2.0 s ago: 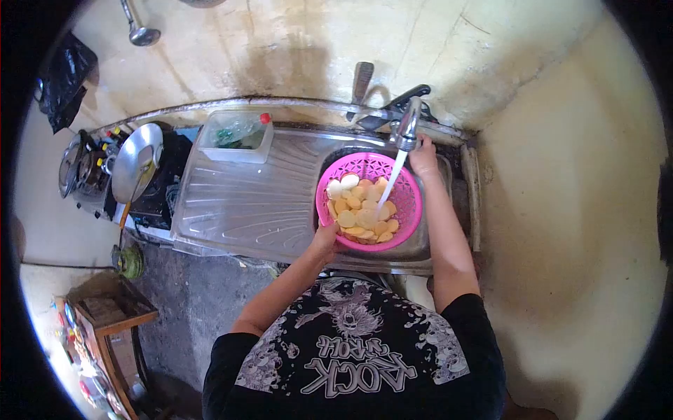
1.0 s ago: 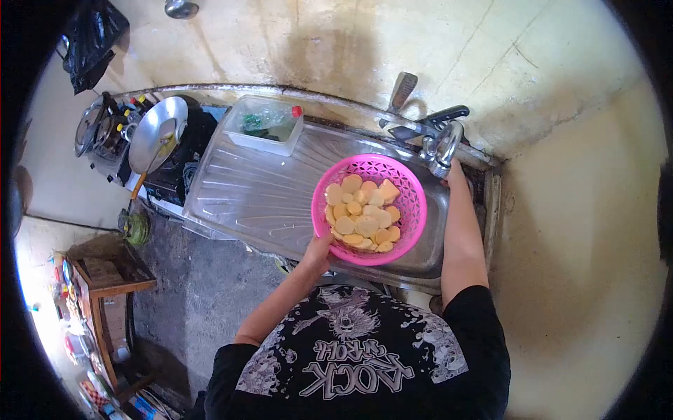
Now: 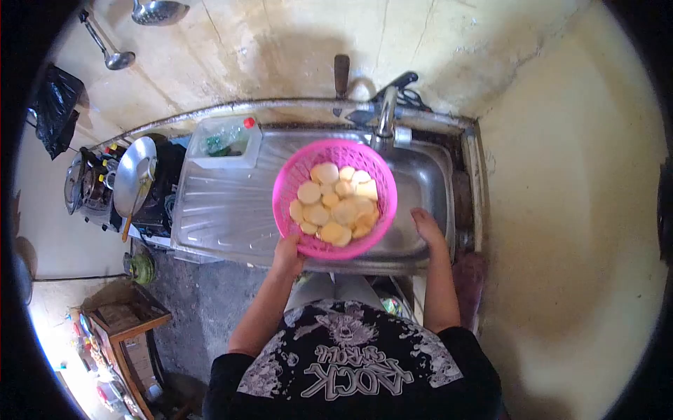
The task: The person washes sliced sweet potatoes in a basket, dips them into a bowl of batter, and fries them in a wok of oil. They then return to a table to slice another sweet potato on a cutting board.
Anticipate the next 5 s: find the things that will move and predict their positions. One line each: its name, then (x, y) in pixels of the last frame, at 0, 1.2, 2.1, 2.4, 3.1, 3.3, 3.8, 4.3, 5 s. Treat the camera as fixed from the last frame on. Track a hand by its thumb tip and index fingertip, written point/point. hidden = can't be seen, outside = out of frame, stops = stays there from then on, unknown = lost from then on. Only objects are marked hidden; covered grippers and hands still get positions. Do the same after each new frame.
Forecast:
pink plastic basket: (334, 198) (216, 327) (155, 387) (121, 374) (101, 353) (104, 364) (109, 377) (111, 380) (108, 375)
left hand: (302, 238)/(302, 221) (200, 342)/(204, 327) (140, 384)/(142, 382) (135, 395)/(135, 392) (116, 393)/(116, 391) (112, 393)/(112, 391) (114, 401)/(114, 399) (114, 401)/(113, 399) (111, 398)/(110, 395)
right hand: (412, 210)/(410, 211) (226, 376)/(226, 357) (173, 399)/(171, 394) (137, 389)/(136, 385) (112, 369)/(112, 366) (116, 379)/(116, 378) (122, 390)/(122, 390) (123, 394)/(123, 394) (118, 388)/(118, 388)

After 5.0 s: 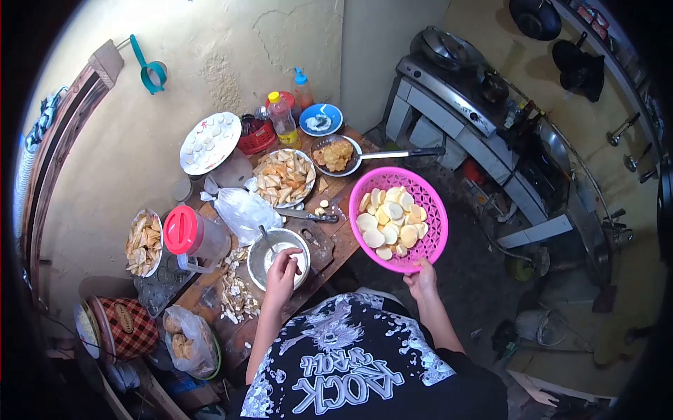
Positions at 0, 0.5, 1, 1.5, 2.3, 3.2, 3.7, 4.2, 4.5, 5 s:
pink plastic basket: (397, 219) (385, 209) (384, 210) (367, 212) (363, 206) stops
round sweet potato slice: hidden hidden hidden hidden hidden (333, 205) (338, 202) (276, 270) stops
left hand: (296, 258)/(301, 251) (296, 262)/(300, 256) (281, 256)/(288, 251) (281, 254)/(284, 258) (272, 283)/(277, 279) (262, 325)/(261, 325) (268, 311)/(267, 309) (272, 313)/(271, 311) stops
right hand: (415, 259)/(413, 259) (403, 243)/(399, 243) (407, 241)/(402, 242) (388, 240)/(385, 241) (427, 238)/(427, 233) (330, 211)/(333, 199) (345, 202)/(343, 200) (303, 240)/(301, 234) (348, 202)/(344, 194) (349, 190)/(350, 186)

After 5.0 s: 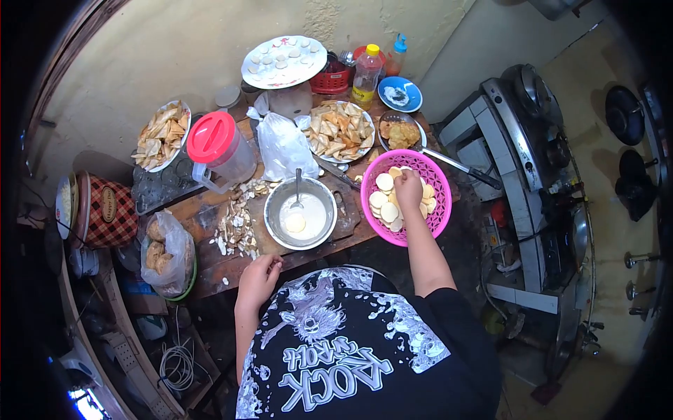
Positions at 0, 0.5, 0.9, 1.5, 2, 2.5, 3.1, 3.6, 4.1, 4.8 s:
round sweet potato slice: (405, 171) (312, 208) stops
right hand: (400, 176)/(403, 172) (348, 193)/(348, 189) (399, 218)/(402, 203) (401, 222)/(412, 207) (403, 221)/(407, 209) (417, 213)/(419, 206) (412, 210)/(413, 201) (395, 218)/(413, 193) (396, 223)/(404, 205) (415, 204)/(423, 193)

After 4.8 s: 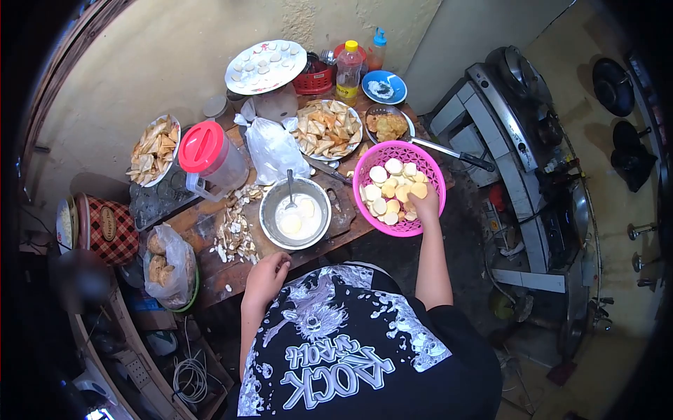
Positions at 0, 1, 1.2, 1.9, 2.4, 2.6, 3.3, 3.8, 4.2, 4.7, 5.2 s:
metal spoon: (291, 191) (291, 191) (291, 191) (291, 191) (291, 191) (291, 191) (289, 202) (295, 196) (288, 221) (292, 206) (307, 221)
round sweet potato slice: (419, 190) (328, 216) (332, 221) (297, 215) (304, 224) (304, 224) (304, 224) (304, 224) (304, 224) (304, 224) hidden
round sweet potato slice: hidden (309, 231) (292, 237) (269, 229) (278, 221) (282, 217) (282, 217) (282, 217) hidden hidden hidden
left hand: (288, 265)/(287, 261) (297, 234)/(294, 224) (284, 242)/(280, 236) (263, 241)/(256, 231) (268, 229)/(261, 218) (272, 216)/(259, 202) (274, 248)/(266, 238) (281, 243)/(270, 233) stops
right hand: (408, 194)/(416, 183) (320, 223)/(321, 214) (327, 221)/(327, 215) (295, 217)/(294, 207) (315, 225)/(312, 207) (327, 223)/(324, 207) (282, 189)/(283, 180) (299, 193)/(295, 193) (298, 218)/(295, 218) (302, 211)/(298, 208) (315, 219)/(312, 218)

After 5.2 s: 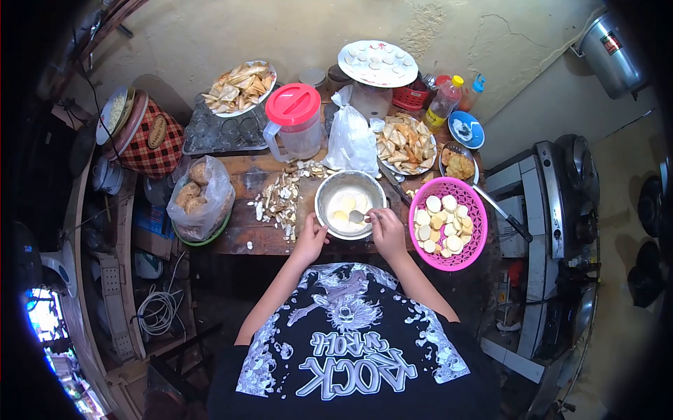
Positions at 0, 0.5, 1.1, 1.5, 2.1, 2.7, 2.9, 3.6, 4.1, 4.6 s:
metal batter bowl: (350, 205) (351, 204) (350, 205) (351, 204) (350, 205) (350, 206) (350, 206) (351, 207) (356, 219) (450, 327)
metal spoon: (361, 216) (360, 208) (355, 222) (347, 211) (354, 217) (348, 206) (346, 203) (351, 187) (380, 217) (479, 353)
left hand: (326, 226)/(318, 216) (327, 227)/(320, 220) (329, 227)/(327, 231) (328, 227)/(327, 229) (328, 226)/(327, 229) (328, 228)/(329, 229) (328, 228)/(330, 228) (325, 207)/(321, 199) (327, 225)/(329, 213) (435, 328)/(438, 313)
right hand: (372, 217)/(370, 215) (372, 210)/(371, 208) (369, 220)/(367, 222) (365, 218)/(362, 214) (371, 219)/(369, 218) (362, 211)/(360, 208) (359, 209)/(358, 207) (364, 206)/(363, 204) (390, 236)/(386, 231) (478, 348)/(470, 342)

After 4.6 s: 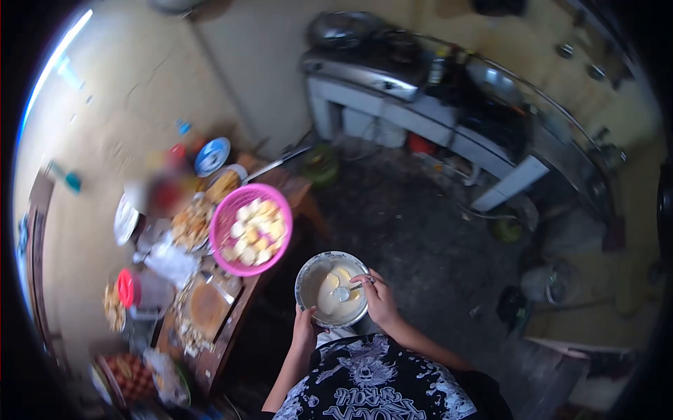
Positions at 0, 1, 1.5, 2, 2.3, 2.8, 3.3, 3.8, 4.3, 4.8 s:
metal batter bowl: (332, 289) (479, 128) (499, 106) (494, 108) (493, 100) (498, 105) (501, 105) (498, 109) stops
metal spoon: (349, 291) (492, 135) (508, 109) (501, 108) (500, 99) (506, 104) (507, 105) (504, 108) stops
wooden-handled metal spatula: hidden (504, 100) (504, 100) (504, 100) (507, 99) (515, 103) (531, 120) (512, 98) stops
left hand: (312, 307)/(308, 293) (469, 129)/(462, 123) (496, 111)/(485, 105) (494, 115)/(482, 108) (493, 106)/(482, 100) (498, 111)/(486, 103) (501, 112)/(489, 105) (500, 118)/(489, 110) stops
right hand: (366, 279)/(354, 283) (518, 170)/(517, 171) (534, 138)/(529, 141) (525, 113)/(518, 114) (517, 111)/(517, 113) (537, 128)/(539, 129) (555, 141)/(556, 138) (534, 112)/(536, 110) (538, 111)/(537, 107) (531, 109)/(530, 110)

